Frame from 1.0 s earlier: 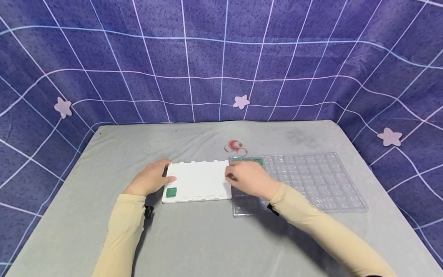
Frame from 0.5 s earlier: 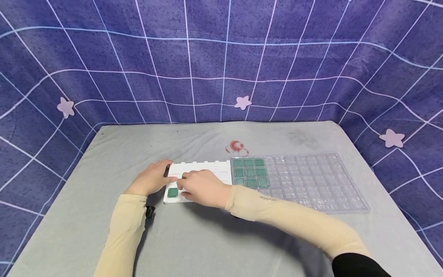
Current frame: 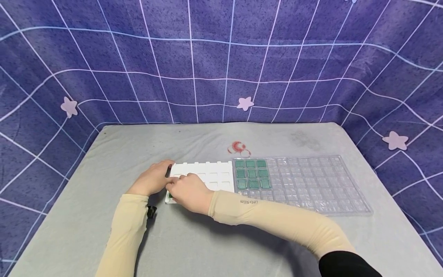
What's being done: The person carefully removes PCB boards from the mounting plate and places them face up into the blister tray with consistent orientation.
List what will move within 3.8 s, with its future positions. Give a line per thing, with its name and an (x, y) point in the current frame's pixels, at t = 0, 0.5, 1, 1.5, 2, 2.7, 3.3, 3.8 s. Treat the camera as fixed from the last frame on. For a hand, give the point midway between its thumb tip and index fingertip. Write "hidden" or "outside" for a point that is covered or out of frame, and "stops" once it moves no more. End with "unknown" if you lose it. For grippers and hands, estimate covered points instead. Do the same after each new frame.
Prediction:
small green PCB board: (171, 195) (171, 194) (172, 194) (174, 195) (194, 193) (253, 191) (257, 197) (255, 196)
right hand: (170, 193) (170, 192) (171, 194) (171, 192) (192, 195) (244, 193) (251, 199) (251, 198)

